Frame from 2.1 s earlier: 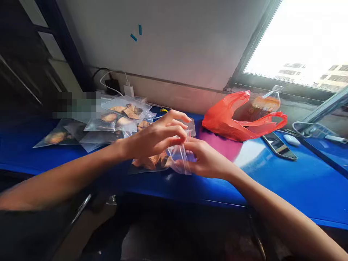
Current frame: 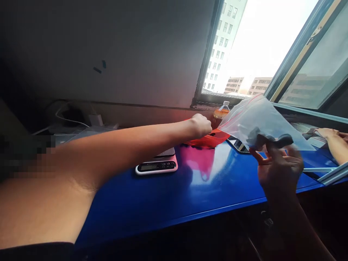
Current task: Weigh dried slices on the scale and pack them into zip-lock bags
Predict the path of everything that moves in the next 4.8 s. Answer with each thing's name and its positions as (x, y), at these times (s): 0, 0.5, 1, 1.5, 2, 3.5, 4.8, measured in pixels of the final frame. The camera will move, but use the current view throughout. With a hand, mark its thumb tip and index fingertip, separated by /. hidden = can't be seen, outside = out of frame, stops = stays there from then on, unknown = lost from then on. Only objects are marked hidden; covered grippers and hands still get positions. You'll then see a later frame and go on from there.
clear zip-lock bag with red seal line: (261, 127) (229, 132) (209, 131) (201, 122) (206, 114) (157, 188) (157, 193)
red plastic carrier bag: (207, 138) (196, 134) (197, 135) (199, 133) (198, 137) stops
left hand: (203, 138)/(204, 138) (185, 127)/(194, 125) (190, 116)/(199, 110) (189, 113)/(192, 98) (167, 138)/(169, 121) (146, 151)/(147, 145) (151, 164)/(148, 169)
right hand: (262, 143)/(270, 143) (239, 139)/(248, 137) (224, 127)/(222, 124) (213, 113)/(208, 114) (219, 105)/(217, 104) (173, 152)/(175, 143) (169, 157)/(166, 142)

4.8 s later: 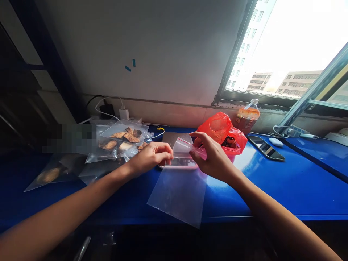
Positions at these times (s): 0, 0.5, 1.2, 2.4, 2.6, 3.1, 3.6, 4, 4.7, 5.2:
clear zip-lock bag with red seal line: (179, 185) (174, 208) (173, 215) (170, 200) (173, 207) (173, 202) (168, 186) (166, 174) (183, 180) (198, 198)
left hand: (174, 156)/(171, 161) (180, 159)/(176, 161) (179, 163)/(179, 166) (176, 158)/(177, 160) (176, 158)/(177, 161) (176, 156)/(175, 161) (171, 145)/(170, 151) (163, 136)/(163, 139) (169, 140)/(169, 144) (174, 155)/(175, 157)
right hand: (192, 152)/(190, 137) (186, 165)/(179, 144) (184, 168)/(181, 149) (181, 163)/(185, 143) (182, 163)/(184, 142) (181, 162)/(181, 146) (185, 154)/(187, 135) (189, 149)/(194, 134) (203, 139)/(203, 130) (204, 159)/(200, 165)

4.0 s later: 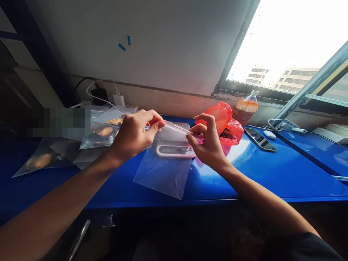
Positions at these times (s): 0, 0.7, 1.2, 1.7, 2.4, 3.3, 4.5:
clear zip-lock bag with red seal line: (166, 161) (184, 166) (197, 183) (222, 167) stops
clear zip-lock bag for small dried slices: (115, 120) (115, 120) (115, 120) (124, 122) (173, 145) (174, 159) (169, 166)
left hand: (163, 123)/(163, 126) (169, 127)/(169, 132) (174, 142)/(174, 145) (123, 116)/(116, 111) (166, 132)/(174, 124) (185, 153)/(186, 155) (180, 149)/(179, 149)
right hand: (189, 138)/(195, 122) (204, 127)/(204, 119) (203, 148)/(199, 153) (215, 136)/(213, 137) (192, 136)/(187, 140) (188, 156)/(185, 143) (191, 150)/(186, 146)

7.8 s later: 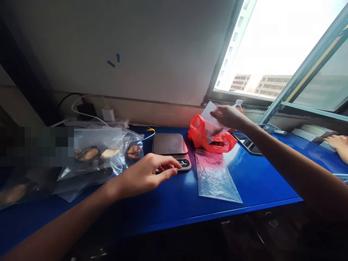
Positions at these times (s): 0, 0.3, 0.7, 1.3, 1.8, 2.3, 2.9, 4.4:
clear zip-lock bag for small dried slices: (215, 120) (221, 113) (240, 108) (170, 170) (170, 194) (170, 197) (176, 186) (174, 190)
left hand: (179, 174)/(184, 174) (179, 176)/(183, 175) (182, 176)/(185, 176) (158, 146)/(156, 147) (167, 158)/(162, 162) (166, 162)/(163, 165) (158, 155)/(154, 160) (156, 162)/(153, 169)
right hand: (211, 116)/(213, 120) (225, 105)/(223, 106) (260, 92)/(257, 85) (216, 130)/(207, 129) (180, 153)/(177, 147) (181, 158)/(179, 152) (193, 153)/(189, 142) (183, 157)/(188, 139)

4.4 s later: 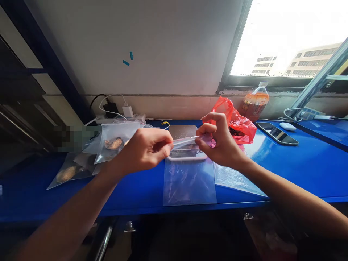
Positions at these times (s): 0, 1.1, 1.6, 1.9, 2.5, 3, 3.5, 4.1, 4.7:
clear zip-lock bag for small dried slices: (189, 173) (196, 166) (197, 173) (222, 180) (240, 173) stops
clear zip-lock bag of large dried slices: (117, 141) (117, 141) (117, 141) (117, 141) (121, 143) (175, 156) (171, 172) (174, 174) (174, 172)
left hand: (170, 146)/(168, 152) (159, 131)/(159, 138) (174, 144)/(171, 150) (176, 141)/(171, 148) (110, 122)/(107, 112) (181, 126)/(185, 120) (180, 141)/(187, 137) (185, 144)/(186, 147) (185, 145)/(186, 147)
right hand: (198, 142)/(202, 123) (217, 140)/(207, 112) (209, 138)/(204, 138) (239, 145)/(236, 150) (226, 131)/(226, 126) (198, 132)/(192, 129) (186, 153)/(185, 137) (191, 147)/(189, 138) (187, 149)/(199, 154)

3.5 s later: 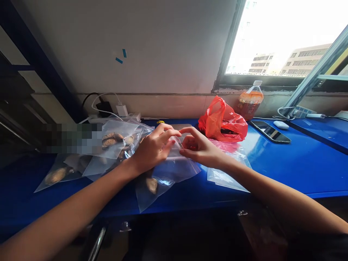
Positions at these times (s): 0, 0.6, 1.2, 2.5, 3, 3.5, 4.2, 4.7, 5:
clear zip-lock bag of large dried slices: (163, 173) (166, 175) (166, 173) (164, 179) (166, 189) (163, 172) (166, 123) (276, 107) outside
left hand: (173, 140)/(180, 137) (179, 144)/(179, 146) (178, 145)/(179, 147) (183, 151)/(183, 154) (181, 150)/(181, 156) (173, 142)/(173, 144) (142, 96)/(141, 100) (233, 111)/(232, 95) (227, 125)/(232, 123)
right hand: (179, 153)/(178, 137) (184, 147)/(183, 138) (180, 149)/(192, 154) (179, 159)/(193, 160) (182, 152)/(196, 157) (182, 144)/(187, 150) (200, 138)/(201, 128) (266, 133)/(256, 130) (325, 141)/(334, 141)

